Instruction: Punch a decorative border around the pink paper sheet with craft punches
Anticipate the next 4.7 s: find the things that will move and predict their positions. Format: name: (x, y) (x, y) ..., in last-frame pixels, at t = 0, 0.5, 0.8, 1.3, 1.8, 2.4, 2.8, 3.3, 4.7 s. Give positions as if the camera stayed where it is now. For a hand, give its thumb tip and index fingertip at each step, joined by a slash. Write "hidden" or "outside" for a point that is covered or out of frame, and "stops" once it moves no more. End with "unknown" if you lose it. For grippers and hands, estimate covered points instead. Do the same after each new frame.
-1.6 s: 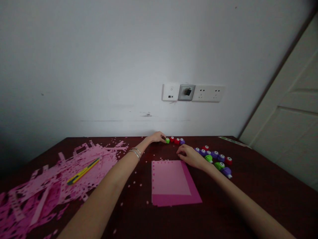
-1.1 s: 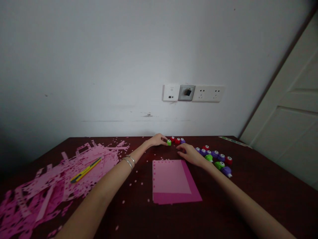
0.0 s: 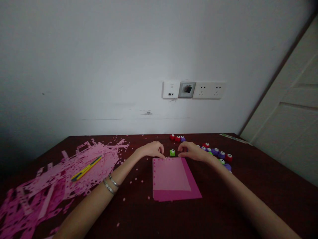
light pink paper sheet: (170, 173) (170, 173) (170, 173) (170, 173) (168, 171) (167, 168) stops
left hand: (166, 161)/(163, 155) (158, 168)/(156, 160) (157, 161)/(156, 160) (157, 161)/(155, 161) (156, 160)/(154, 160) (156, 156)/(154, 157) (155, 155)/(154, 156) (158, 150)/(154, 151) (173, 156)/(170, 159)
right hand: (179, 155)/(178, 153) (179, 163)/(180, 158) (179, 163)/(179, 158) (179, 157)/(180, 160) (180, 155)/(179, 159) (180, 154)/(179, 157) (179, 153)/(179, 156) (178, 150)/(179, 153) (171, 150)/(179, 162)

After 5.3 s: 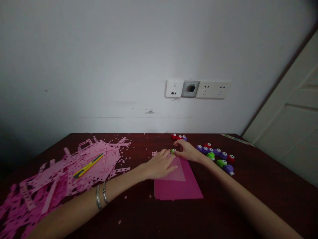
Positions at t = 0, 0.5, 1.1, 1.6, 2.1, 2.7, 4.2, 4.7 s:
green craft punch: (173, 151) (176, 151) (188, 150) stops
red craft punch: (174, 137) (174, 137) (174, 137) (174, 137) (174, 137) (171, 147) (171, 152) (171, 152)
light pink paper sheet: (168, 167) (168, 169) (171, 175) (170, 175) (170, 175) (170, 175) (170, 174) (171, 166)
left hand: (176, 167)/(175, 158) (179, 188)/(175, 168) (182, 198)/(178, 174) (171, 139)/(169, 140) (175, 138)/(172, 139) (173, 149)/(172, 148) (155, 162)/(153, 161) (156, 159)/(152, 160)
right hand: (175, 151)/(174, 146) (178, 152)/(174, 147) (189, 151)/(186, 146) (185, 150)/(182, 145) (187, 159)/(185, 161) (187, 158)/(183, 159) (183, 168)/(184, 167) (182, 158)/(183, 162)

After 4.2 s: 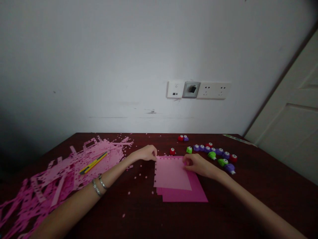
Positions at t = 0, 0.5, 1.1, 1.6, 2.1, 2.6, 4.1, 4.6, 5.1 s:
light pink paper sheet: (172, 172) (172, 163) (182, 173) (183, 172) (183, 171) (184, 170) (185, 167) stops
left hand: (157, 160)/(155, 160) (158, 157)/(154, 158) (167, 154)/(167, 155) (168, 154)/(168, 154) (168, 153)/(169, 155) (167, 153)/(168, 155) (174, 149)/(169, 152) (169, 152)/(169, 154) (172, 152)/(169, 152)
right hand: (185, 167)/(185, 165) (184, 157)/(185, 160) (185, 157)/(184, 160) (187, 156)/(184, 158) (188, 156)/(185, 159) (186, 154)/(183, 158) (174, 146)/(178, 153) (173, 148)/(179, 157) (173, 149)/(179, 157)

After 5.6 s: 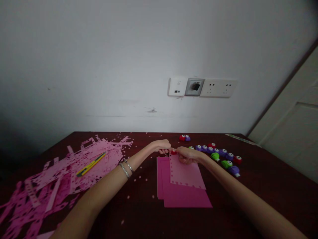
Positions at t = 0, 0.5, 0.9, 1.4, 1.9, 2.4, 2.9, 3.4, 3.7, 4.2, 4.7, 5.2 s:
red craft punch: (173, 152) (173, 151) (173, 151) (173, 150) (181, 147) (185, 149) (187, 149) (187, 148) (187, 148) (187, 148) hidden hidden
red craft punch: (182, 138) (182, 138) (182, 138) (182, 138) (182, 138) (182, 138) (182, 138) (182, 138) (183, 137) (178, 137) (173, 145) (172, 152)
light pink paper sheet: (186, 169) (186, 169) (186, 170) (186, 170) (186, 170) (182, 174) stops
left hand: (173, 153)/(170, 153) (177, 168)/(173, 155) (179, 174)/(176, 159) (179, 174)/(176, 159) (180, 177)/(178, 160) (179, 192)/(177, 173) (177, 181)/(175, 162) (180, 139)/(175, 140) (186, 140)/(179, 137) (180, 139)/(176, 139) (173, 148)/(173, 147) (173, 155)/(173, 154)
right hand: (172, 153)/(181, 160) (175, 152)/(174, 147) (175, 153)/(173, 150) (176, 151)/(174, 150) (181, 149)/(180, 147) (185, 150)/(186, 150) (188, 149)/(187, 148) (190, 141)/(186, 139) (188, 141)/(186, 141) (187, 144)/(184, 144) (179, 148)/(176, 144) (175, 154)/(173, 152)

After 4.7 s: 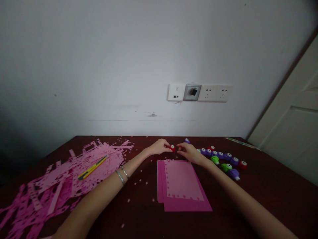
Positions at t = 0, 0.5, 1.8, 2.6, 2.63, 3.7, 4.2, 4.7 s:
red craft punch: (172, 149) (172, 155) stops
light pink paper sheet: (182, 179) (182, 179) (181, 177) (179, 175) (179, 175) (178, 171) stops
left hand: (173, 151)/(173, 150) (173, 159)/(173, 157) (166, 161)/(166, 162) (163, 158)/(163, 161) (163, 158)/(163, 161) (164, 155)/(163, 158) (167, 150)/(164, 152) (175, 155)/(168, 156)
right hand: (179, 152)/(176, 147) (175, 157)/(173, 155) (181, 162)/(178, 162) (180, 158)/(180, 162) (181, 157)/(180, 162) (181, 154)/(180, 158) (177, 150)/(178, 153) (174, 154)/(179, 158)

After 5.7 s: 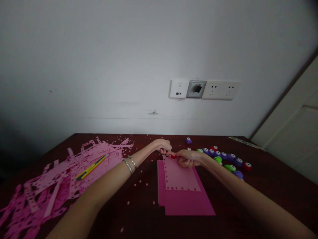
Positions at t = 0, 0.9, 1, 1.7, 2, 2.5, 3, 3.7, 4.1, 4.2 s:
red craft punch: (173, 156) (173, 155) (173, 154) (176, 150) (182, 149) (185, 150) stops
purple craft punch: (189, 141) (189, 141) (189, 141) (189, 141) (189, 141) (189, 141) (189, 141) (188, 139) (179, 143) (175, 148)
left hand: (170, 157)/(169, 157) (180, 188)/(176, 166) stops
right hand: (173, 154)/(183, 159) (174, 157)/(172, 154) (174, 156)/(172, 154) (176, 151)/(177, 149) (181, 151)/(181, 149) (185, 151)/(184, 151) (194, 141)/(191, 140) (189, 140)/(191, 143) (182, 145)/(181, 146) (178, 149)/(177, 151)

